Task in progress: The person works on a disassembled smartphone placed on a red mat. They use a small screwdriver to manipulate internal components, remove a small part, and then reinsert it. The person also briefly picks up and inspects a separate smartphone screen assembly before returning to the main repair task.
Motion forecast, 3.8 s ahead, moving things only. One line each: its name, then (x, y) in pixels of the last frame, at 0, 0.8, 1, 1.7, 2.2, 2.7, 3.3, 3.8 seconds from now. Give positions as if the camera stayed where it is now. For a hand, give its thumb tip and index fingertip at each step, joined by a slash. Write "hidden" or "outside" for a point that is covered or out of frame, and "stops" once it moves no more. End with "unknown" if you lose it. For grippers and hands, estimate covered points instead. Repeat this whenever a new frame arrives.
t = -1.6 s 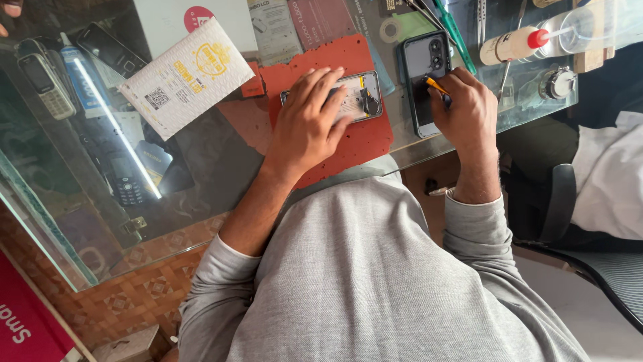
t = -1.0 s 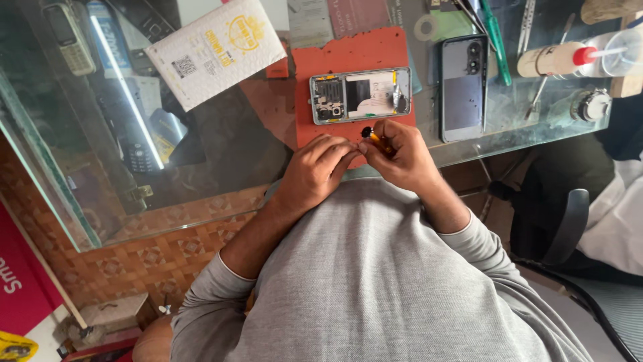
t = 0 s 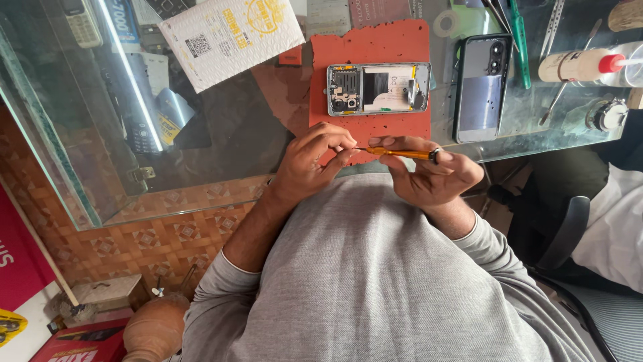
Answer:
orange precision screwdriver: (400, 153) (426, 134) (449, 116) (448, 103) stops
left hand: (354, 150)/(348, 145) (401, 123)/(401, 116) (421, 112)/(417, 106) (400, 107)/(415, 100) (418, 122)/(419, 81) (417, 115)/(412, 79) (406, 111)/(410, 92) (408, 107)/(408, 89)
right hand: (388, 154)/(435, 153) (417, 133)/(443, 135) (438, 120)/(475, 122) (443, 107)/(474, 102) (434, 105)/(479, 100) (428, 104)/(476, 103) stops

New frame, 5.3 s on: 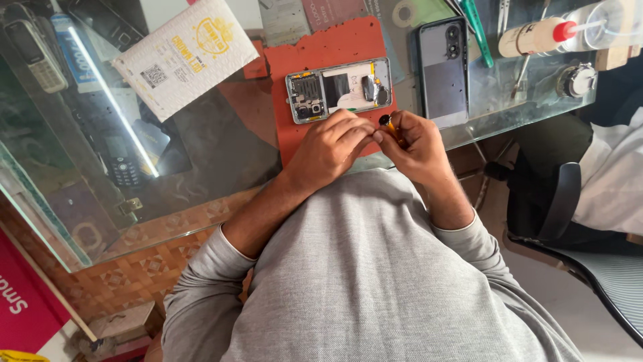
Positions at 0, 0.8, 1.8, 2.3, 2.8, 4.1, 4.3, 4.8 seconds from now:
orange precision screwdriver: (392, 130) (415, 145) (415, 134) (411, 134) (422, 59) (420, 50) (412, 52) (410, 55)
left hand: (370, 141)/(372, 133) (366, 139)/(365, 133) (374, 129)/(371, 124) (376, 127)/(374, 122) (384, 67)/(386, 62) (392, 95)/(385, 72) stops
right hand: (376, 135)/(394, 141) (396, 143)/(445, 148) (400, 134)/(443, 137) (392, 133)/(431, 139) (416, 65)/(446, 57) (407, 57)/(442, 41) (400, 61)/(432, 46) (394, 65)/(431, 50)

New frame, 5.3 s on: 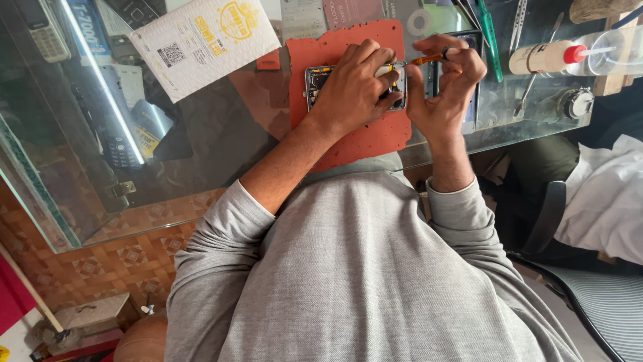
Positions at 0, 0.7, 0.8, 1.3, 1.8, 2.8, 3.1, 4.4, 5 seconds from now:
orange precision screwdriver: (424, 60) (430, 62) (429, 63) (422, 61) (489, 56) (403, 131) (392, 142) (401, 161) (445, 82)
left hand: (399, 99)/(393, 75) (393, 117)/(396, 72) (392, 117)/(395, 72) (392, 116)/(393, 71) (392, 116)/(392, 72) (391, 139)/(392, 125) (370, 143)/(373, 135) (368, 155)/(367, 149) (393, 94)/(408, 89)
right hand: (407, 66)/(449, 58) (421, 69)/(460, 57) (419, 69)/(457, 57) (409, 68)/(444, 56) (468, 71)/(512, 46) (402, 133)/(402, 125) (384, 139)/(391, 137) (385, 162)/(429, 170) (435, 89)/(472, 86)

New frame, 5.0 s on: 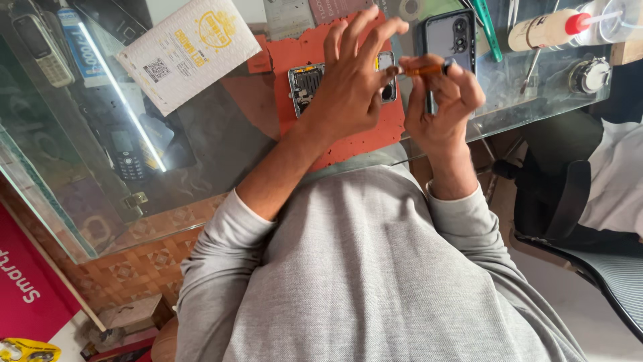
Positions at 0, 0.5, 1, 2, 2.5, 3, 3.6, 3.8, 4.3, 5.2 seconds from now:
orange precision screwdriver: (423, 69) (420, 62) (415, 62) (408, 64) (411, 64) (507, 67) (455, 89) (412, 111) (409, 103) (415, 130)
left hand: (375, 86)/(390, 79) (370, 88)/(382, 82) (364, 87)/(384, 77) (376, 85)/(379, 81) (373, 87)/(378, 79) (364, 90)/(374, 79) (370, 91)/(374, 77) (383, 123)/(388, 112) (375, 127)/(371, 125) (382, 127)/(379, 122)
right hand: (416, 77)/(449, 71) (414, 69)/(443, 58) (411, 69)/(439, 58) (390, 72)/(436, 53) (393, 69)/(433, 56) (497, 70)/(511, 45) (455, 94)/(463, 89) (410, 114)/(418, 117) (406, 117)/(406, 116) (402, 130)/(439, 143)

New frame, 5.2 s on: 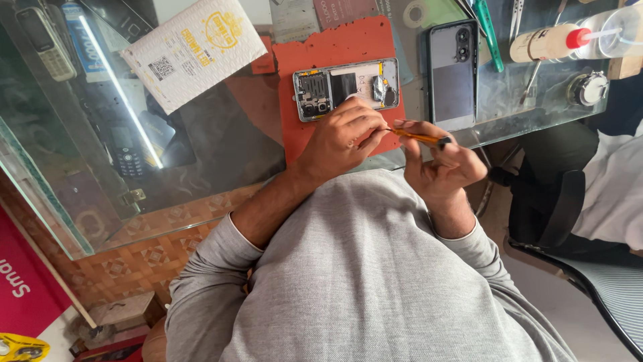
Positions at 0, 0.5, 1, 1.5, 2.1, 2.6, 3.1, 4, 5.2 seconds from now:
orange precision screwdriver: (418, 137) (405, 127) (416, 89) (418, 84) (415, 79) (413, 80) (412, 72) (404, 69) (404, 71)
left hand: (384, 132)/(382, 128) (381, 122)/(378, 114) (368, 101)/(383, 90) (367, 97)/(384, 84) (361, 92)/(376, 87) (362, 95)/(380, 87) (363, 86)/(380, 80) (384, 88)/(373, 70) (381, 87)/(377, 74)
right hand: (404, 136)/(442, 151) (397, 125)/(430, 134) (413, 93)/(444, 89) (413, 90)/(444, 85) (408, 85)/(439, 78) (411, 85)/(440, 78) (408, 80)/(439, 73) (396, 75)/(429, 65) (389, 81)/(429, 63)

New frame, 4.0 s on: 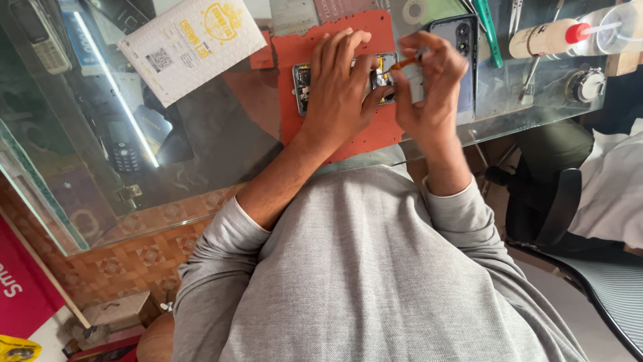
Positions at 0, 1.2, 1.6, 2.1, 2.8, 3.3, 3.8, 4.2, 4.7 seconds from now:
orange precision screwdriver: (405, 63) (405, 65) (408, 68) (409, 63) (464, 64) (502, 80) (474, 52) (474, 52) (453, 50)
left hand: (383, 83)/(373, 65) (380, 82)/(377, 68) (380, 83)/(376, 70) (380, 83)/(376, 68) (386, 57)/(381, 52) (384, 52)/(375, 49) (371, 65)/(367, 54) (378, 80)/(377, 68) (342, 84)/(339, 79)
right hand: (396, 70)/(430, 59) (389, 76)/(430, 57) (396, 67)/(429, 58) (396, 74)/(430, 59) (444, 63)/(497, 63) (495, 81)/(522, 59) (467, 51)/(473, 41) (465, 52)/(470, 45) (457, 54)/(463, 44)

